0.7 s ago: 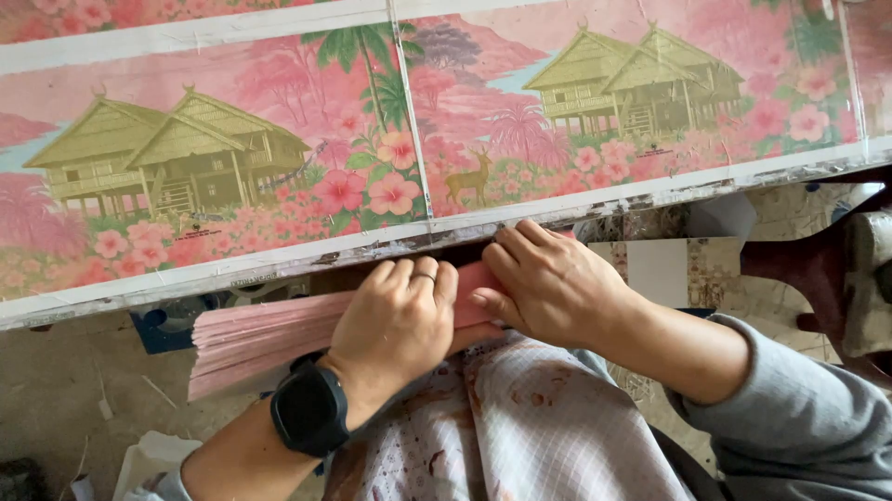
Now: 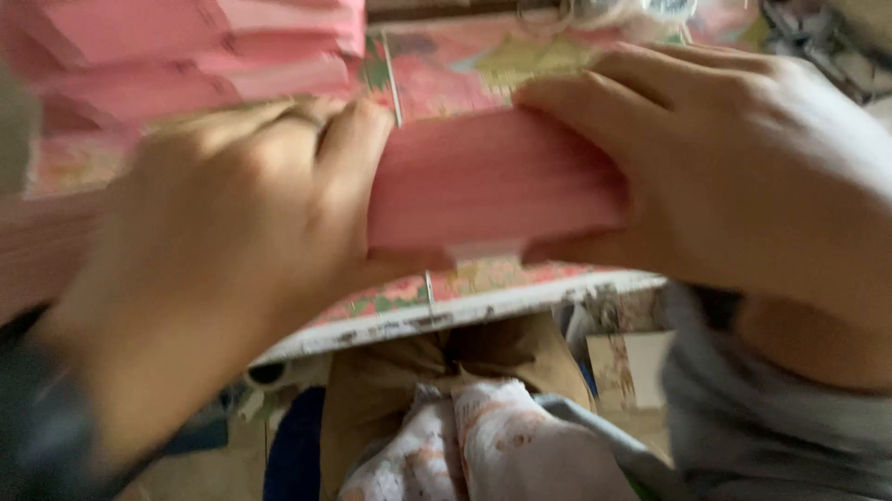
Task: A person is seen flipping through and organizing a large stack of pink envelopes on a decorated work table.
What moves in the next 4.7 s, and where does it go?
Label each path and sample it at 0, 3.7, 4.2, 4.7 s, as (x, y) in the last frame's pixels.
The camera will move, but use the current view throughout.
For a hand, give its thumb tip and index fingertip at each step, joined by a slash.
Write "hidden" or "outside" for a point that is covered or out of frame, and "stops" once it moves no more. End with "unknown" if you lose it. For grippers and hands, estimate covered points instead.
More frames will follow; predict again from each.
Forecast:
stack of pink envelopes: (460, 188) (418, 244) (483, 366) (453, 366)
right hand: (532, 253)/(533, 91) (516, 281)/(521, 258) (539, 391)/(542, 384) (549, 324)/(539, 310)

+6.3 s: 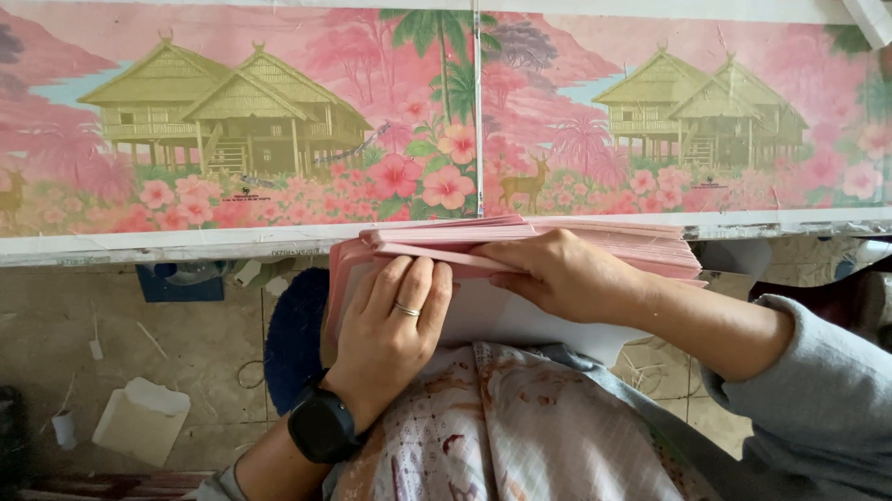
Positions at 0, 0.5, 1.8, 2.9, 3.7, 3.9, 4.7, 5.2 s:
stack of pink envelopes: (502, 278) (496, 282) (494, 297) (487, 287) (483, 294) (483, 293) (479, 299) (471, 303)
left hand: (436, 279)/(440, 264) (444, 315)/(445, 288) (463, 346)/(462, 354) (477, 338)/(458, 308) (460, 344)/(449, 307) (493, 357)/(448, 298) (447, 361)/(456, 348) (452, 366)/(459, 356)
right hand: (492, 280)/(466, 261) (511, 286)/(465, 271) (498, 292)/(463, 269) (503, 303)/(456, 286) (513, 294)/(459, 277) (507, 301)/(466, 293) (493, 310)/(457, 287) (494, 299)/(454, 277)

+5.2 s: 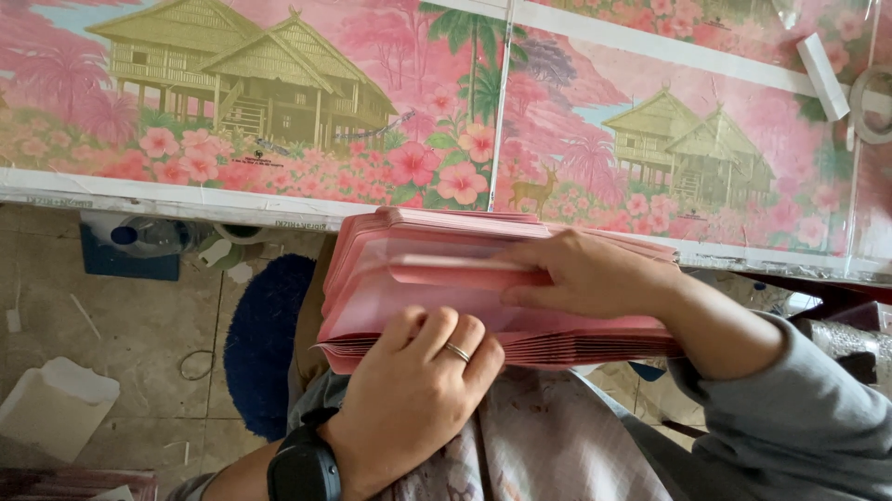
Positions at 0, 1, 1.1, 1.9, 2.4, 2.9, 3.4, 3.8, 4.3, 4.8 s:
left hand: (473, 346)/(478, 338) (470, 342)/(470, 344) (469, 344)/(470, 340) (471, 351)/(475, 341) (468, 350)/(470, 336) (478, 355)/(490, 339) (494, 348)/(495, 331) (487, 342)/(484, 332) (487, 349)/(488, 334) (483, 342)/(484, 328)
right hand: (510, 290)/(468, 266) (518, 293)/(471, 268) (494, 296)/(467, 262) (506, 299)/(475, 268) (506, 294)/(477, 269) (515, 296)/(485, 266) (517, 289)/(485, 266) (515, 291)/(484, 276) (513, 291)/(477, 266) (514, 281)/(490, 264)

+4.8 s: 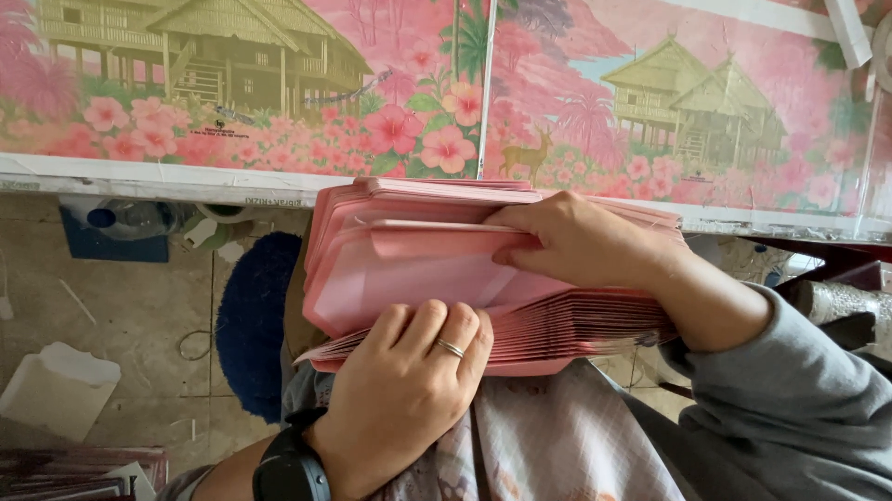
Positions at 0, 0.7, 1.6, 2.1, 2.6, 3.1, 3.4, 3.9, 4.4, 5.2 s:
left hand: (470, 328)/(473, 312) (527, 362)/(459, 293) (527, 357)/(456, 290) (521, 350)/(452, 281) (519, 352)/(451, 283) (523, 351)/(459, 293) (521, 345)/(449, 273) (520, 351)/(453, 277) (523, 353)/(463, 282) (515, 332)/(444, 296)
right hand: (506, 258)/(481, 240) (514, 275)/(466, 271) (503, 275)/(467, 264) (525, 271)/(468, 264) (501, 274)/(458, 264) (498, 269)/(462, 256) (503, 267)/(462, 262) (503, 269)/(463, 272) (497, 261)/(479, 256) (521, 324)/(477, 256)

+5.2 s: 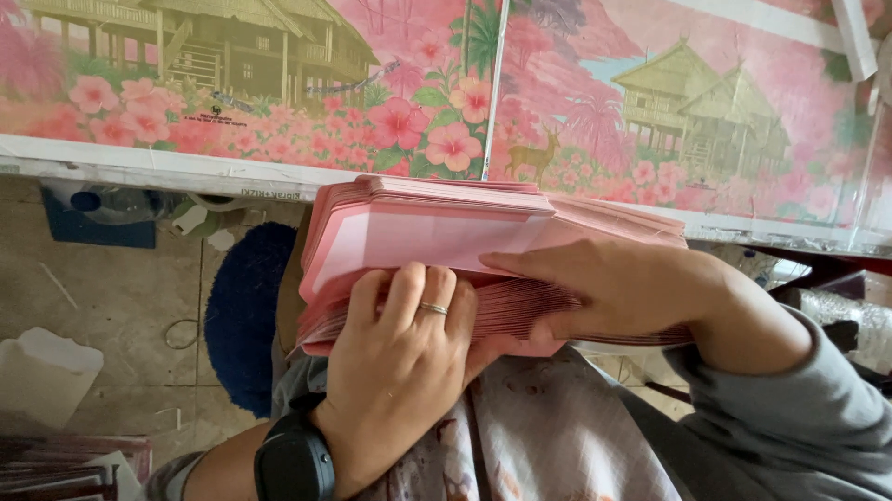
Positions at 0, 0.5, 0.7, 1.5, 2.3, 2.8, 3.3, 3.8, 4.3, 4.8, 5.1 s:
stack of pink envelopes: (488, 269) (513, 278) (517, 265) (521, 291) (502, 324) (501, 320) (502, 318) (502, 321) (509, 319) (517, 315) (519, 314)
left hand: (524, 340)/(452, 300) (534, 369)/(471, 292) (515, 328)/(460, 265) (511, 335)/(476, 337) (440, 354)/(456, 346) (411, 318)/(441, 287) (436, 334)/(448, 337) (437, 345)/(452, 341) (437, 321)/(460, 285) (464, 307)/(469, 276) (456, 312)/(469, 290)
right hand: (530, 331)/(484, 259) (525, 257)/(503, 255) (527, 302)/(496, 265) (504, 235)/(495, 184) (493, 295)/(458, 236) (499, 290)/(462, 272) (502, 274)/(465, 234) (505, 260)/(464, 235) (529, 261)/(463, 234) (512, 264)/(470, 229) (506, 258)/(476, 226)

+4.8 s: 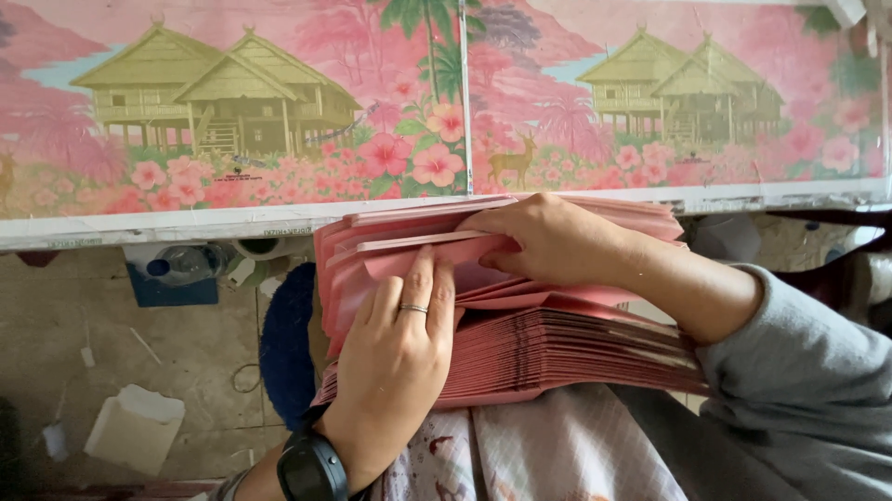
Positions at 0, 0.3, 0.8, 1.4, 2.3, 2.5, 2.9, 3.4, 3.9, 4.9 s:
stack of pink envelopes: (502, 303) (506, 303) (496, 311) (497, 318) (509, 324) (508, 324) (499, 330) (508, 327) (523, 326) (520, 321)
left hand: (447, 299)/(447, 271) (440, 305)/(450, 285) (436, 316)/(445, 299) (434, 323)/(449, 299) (445, 338)/(449, 330) (439, 341)/(450, 333) (442, 347)/(434, 322) (452, 335)/(421, 288) (468, 348)/(444, 345) (464, 350)/(444, 332)
right hand: (496, 259)/(455, 234) (493, 256)/(462, 232) (499, 253)/(460, 244) (494, 253)/(453, 241) (488, 265)/(462, 241) (481, 250)/(463, 245) (471, 262)/(441, 240) (482, 275)/(437, 265) (470, 294)/(437, 261) (475, 288)/(449, 266)

